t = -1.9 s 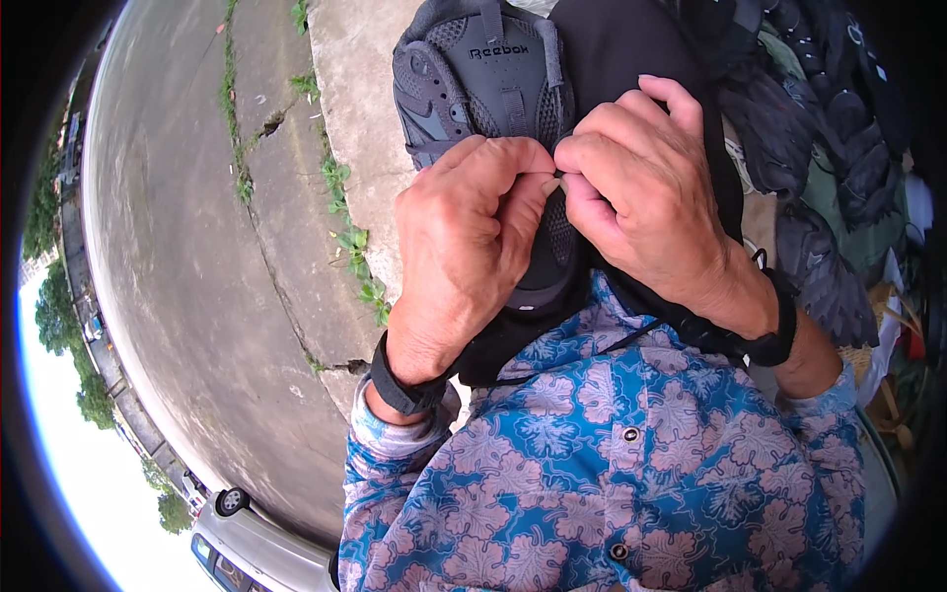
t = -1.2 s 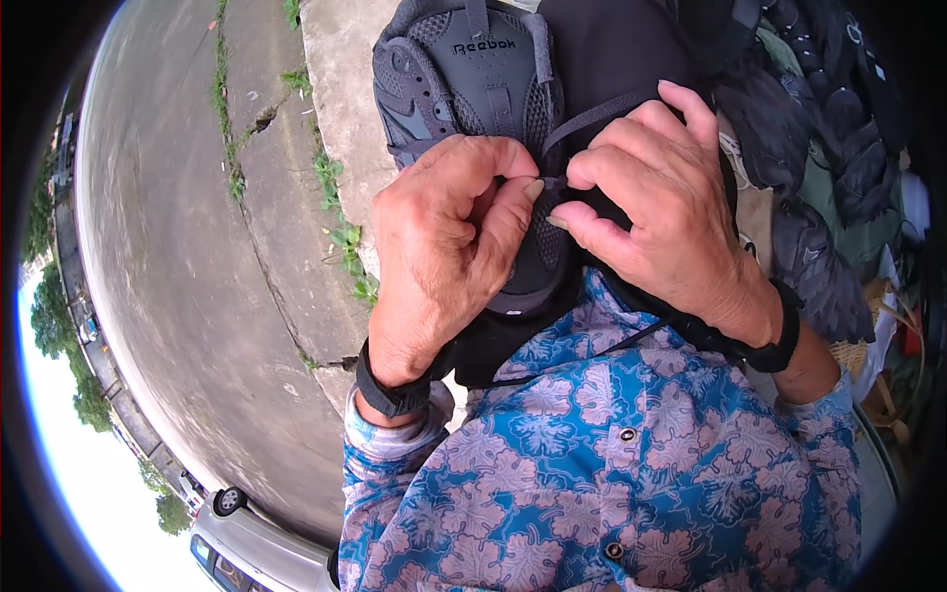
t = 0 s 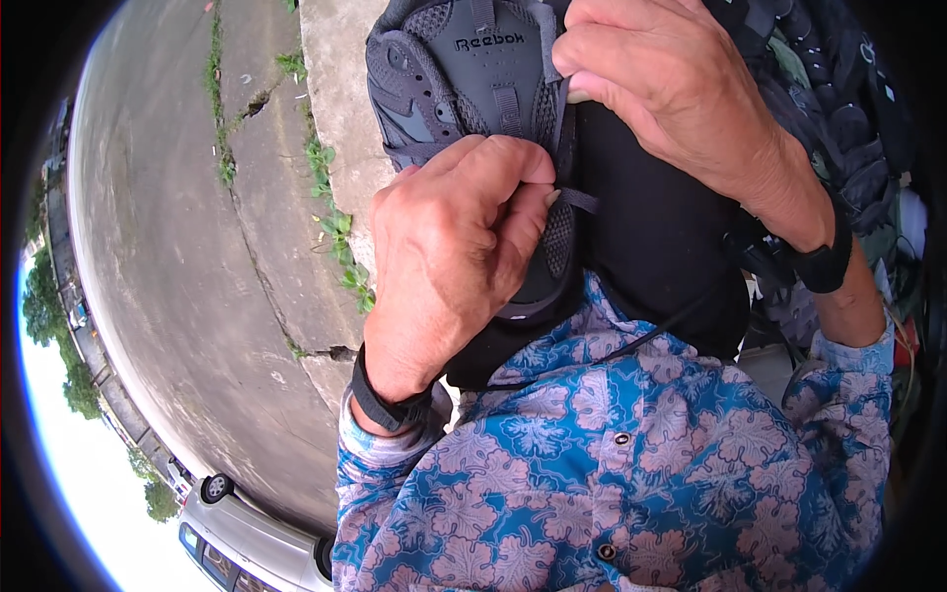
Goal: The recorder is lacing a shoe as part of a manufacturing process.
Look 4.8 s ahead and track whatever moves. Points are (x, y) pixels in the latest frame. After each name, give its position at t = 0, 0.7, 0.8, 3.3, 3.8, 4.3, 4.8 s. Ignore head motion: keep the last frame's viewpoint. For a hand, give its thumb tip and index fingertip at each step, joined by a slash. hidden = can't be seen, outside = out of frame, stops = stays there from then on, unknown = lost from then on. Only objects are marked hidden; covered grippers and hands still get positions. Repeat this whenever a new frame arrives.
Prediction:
dark grey Reebok shoe upper: (491, 118) (493, 143) (494, 142) (497, 137) (478, 129) (496, 121) (498, 113)
dark grey flat shoelace: (577, 198) (546, 167) (544, 167) (507, 183) (496, 175) (515, 164) (517, 156)
left hand: (524, 185)/(529, 178) (372, 122)/(415, 148) (378, 120)/(424, 151) (120, 325)/(125, 326) (164, 428)/(166, 422) (172, 306)/(196, 300) (178, 303)/(201, 299)
right hand: (574, 75)/(585, 67) (742, 42)/(691, 37) (758, 38)/(699, 35) (896, 149)/(886, 149) (717, 111)/(690, 76) (679, 204)/(675, 201) (706, 139)/(694, 121)

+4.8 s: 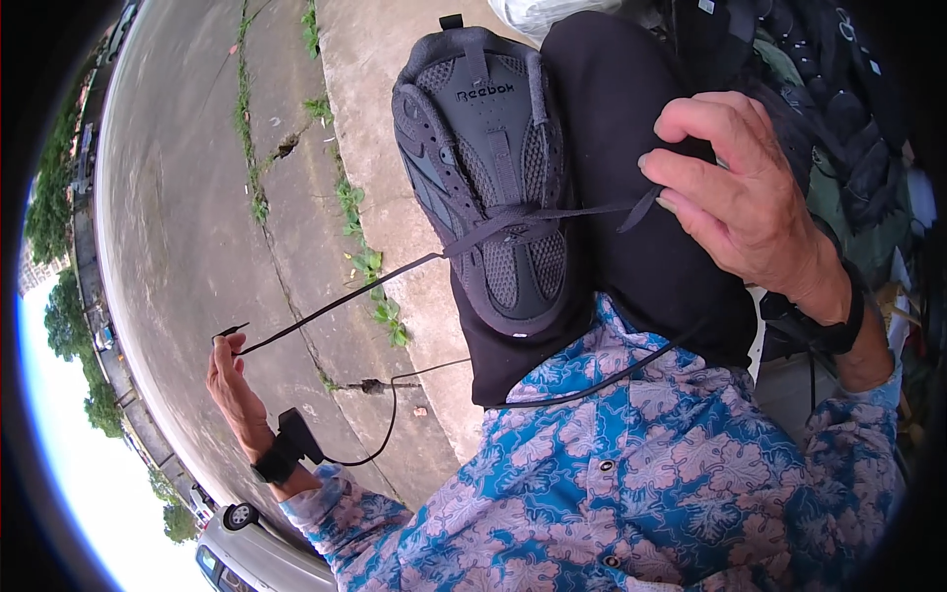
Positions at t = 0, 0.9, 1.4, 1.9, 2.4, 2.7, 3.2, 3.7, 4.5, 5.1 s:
dark grey Reebok shoe upper: (496, 175) (484, 165) (492, 185) (488, 179) (460, 170) (467, 185) (481, 185) (484, 190) (460, 200) (486, 186)
dark grey flat shoelace: (515, 213) (509, 210) (510, 227) (503, 225) (465, 256) (468, 220) (499, 228) (507, 230) (487, 240) (505, 222)
left hand: (216, 337)/(237, 336) (285, 272)/(316, 265) (326, 271)/(355, 267) (356, 260)/(388, 255) (446, 289)/(471, 268) (463, 249)/(475, 258) (457, 228)/(465, 250) (463, 213)/(462, 238) (454, 219)/(469, 249) (456, 215)/(466, 251)
right hand: (681, 181)/(663, 167) (595, 184)/(608, 179) (593, 205)/(607, 200) (566, 197)/(581, 189) (517, 215)/(496, 198) (519, 202)/(494, 188) (521, 181)/(506, 177) (516, 164)/(479, 147) (485, 198)/(483, 197) (536, 134)/(535, 127)

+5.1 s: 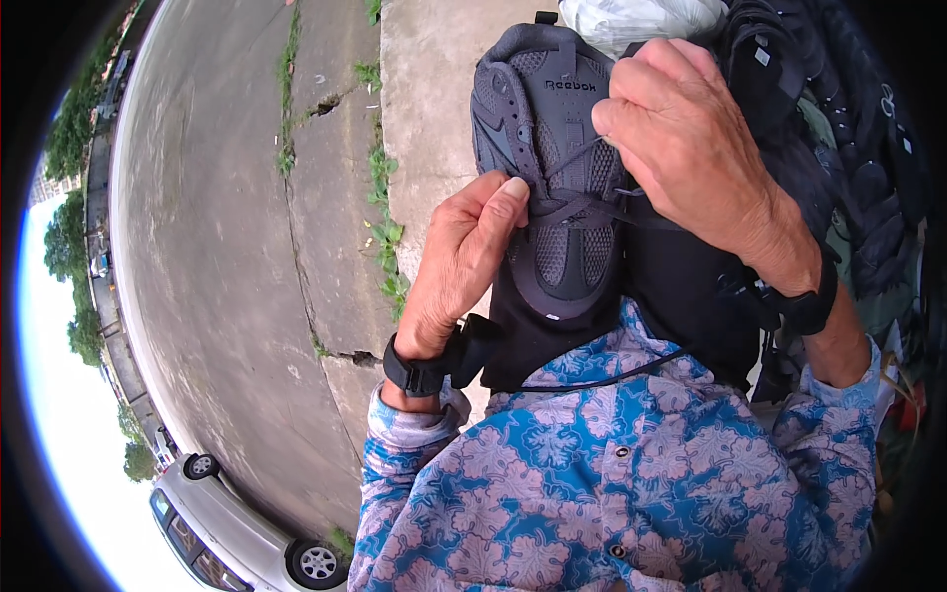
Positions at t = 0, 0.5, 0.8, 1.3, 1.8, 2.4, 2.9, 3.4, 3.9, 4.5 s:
dark grey Reebok shoe upper: (559, 166) (563, 137) (564, 129) (565, 129) (562, 121) (557, 117) (556, 167) (554, 166) (562, 159) (564, 143)
dark grey flat shoelace: (570, 203) (620, 207) (619, 203) (626, 226) (621, 230) (624, 213) (569, 199) (567, 198) (587, 188) (602, 168)
left hand: (524, 187)/(520, 224) (592, 181)/(582, 181) (601, 182)/(601, 181) (595, 197)/(591, 190) (601, 189)/(601, 175) (569, 154)/(575, 139) (439, 77)/(439, 67) (341, 120)/(333, 112) (552, 230)/(551, 202) (566, 210)/(572, 185)
right hand: (615, 131)/(617, 124) (656, 168)/(662, 170) (634, 199)/(645, 200) (629, 185)/(618, 154) (636, 186)/(621, 153) (624, 182)/(622, 145) (638, 155)/(656, 148) (768, 122)/(771, 96) (643, 172)/(649, 160) (672, 154)/(683, 151)

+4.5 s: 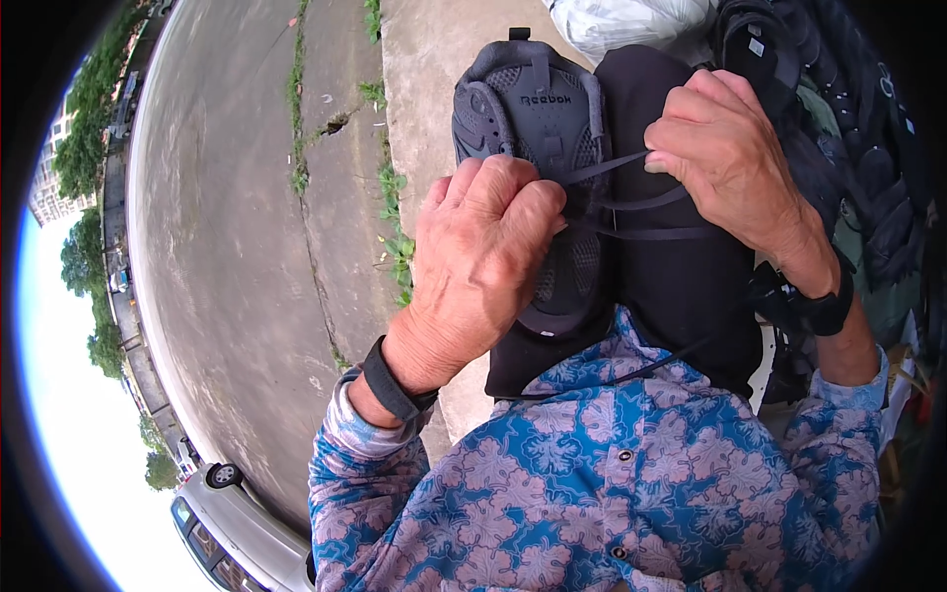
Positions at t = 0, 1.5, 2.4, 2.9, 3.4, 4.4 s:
dark grey Reebok shoe upper: (545, 155) (544, 185) (548, 173) (551, 173) (535, 167) (507, 162)
dark grey flat shoelace: (584, 178) (588, 182) (564, 198) (568, 210) (535, 189) (483, 151)
left hand: (551, 222)/(553, 198) (497, 181)/(492, 167) (533, 199)/(500, 145) (536, 210)/(530, 198) (561, 245)/(563, 229) (585, 243)/(603, 227)
right hand: (658, 156)/(670, 152) (661, 145)/(672, 140) (630, 187)/(637, 178) (603, 194)/(610, 184) (574, 180)/(585, 174) (536, 136)/(556, 126)

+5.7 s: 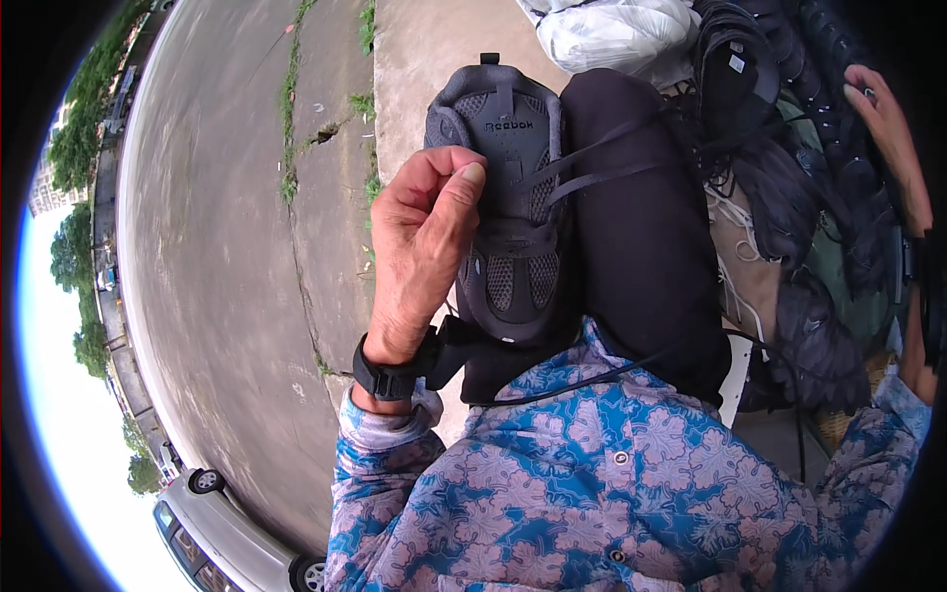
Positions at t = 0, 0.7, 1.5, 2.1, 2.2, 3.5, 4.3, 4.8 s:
dark grey flat shoelace: (592, 198) (517, 223) (505, 221) (544, 226) (544, 227) (541, 220) (521, 224) (526, 223)
left hand: (485, 172)/(491, 169) (494, 225)/(492, 202) (502, 241)/(506, 204) (514, 264)/(515, 254) (512, 266)/(514, 253) (481, 203)/(482, 206) (481, 208)/(478, 211) (486, 207)/(472, 196)

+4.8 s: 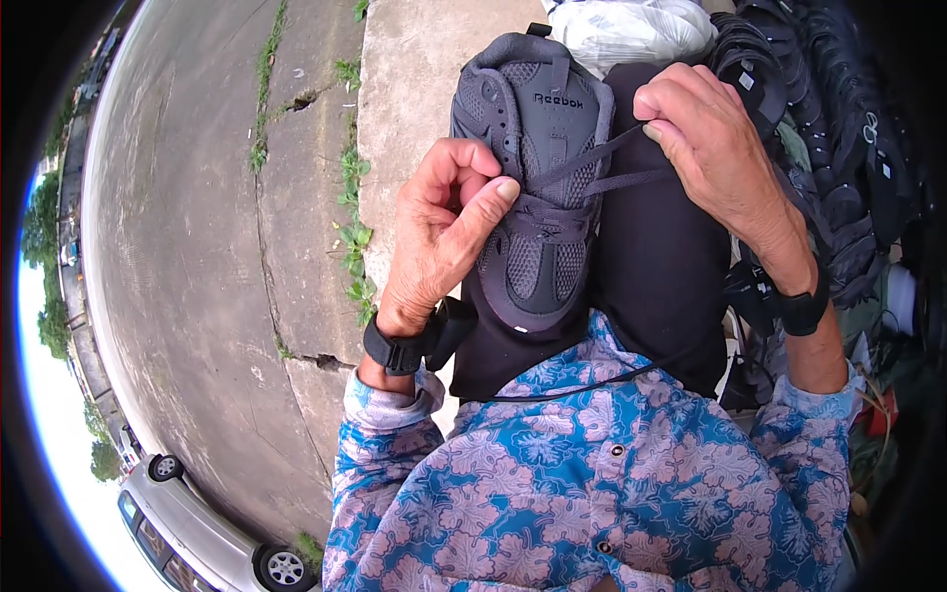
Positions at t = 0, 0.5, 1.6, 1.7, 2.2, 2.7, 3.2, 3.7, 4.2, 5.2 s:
dark grey Reebok shoe upper: (539, 172) (532, 174) (554, 175) (562, 176) (569, 177) (557, 182) (543, 184) (546, 175) (489, 138) (478, 188)
dark grey flat shoelace: (550, 210) (556, 211) (564, 214) (570, 218) (568, 216) (563, 217) (555, 209) (561, 198) (557, 182) (564, 195)
left hand: (513, 187)/(497, 173) (520, 208)/(513, 173) (532, 214)/(536, 189) (541, 215)/(544, 197) (538, 191)/(530, 183) (529, 201)/(524, 193) (510, 183)/(502, 170) (516, 176)/(510, 168) (561, 157)/(566, 155) (209, 158)/(221, 147)
right hand: (655, 122)/(654, 115) (591, 206)/(593, 199) (605, 223)/(607, 216) (610, 228)/(607, 221) (623, 218)/(615, 207) (621, 217)/(608, 201) (621, 184)/(608, 133) (638, 129)/(625, 105) (595, 175)/(596, 174) (898, 317)/(901, 309)

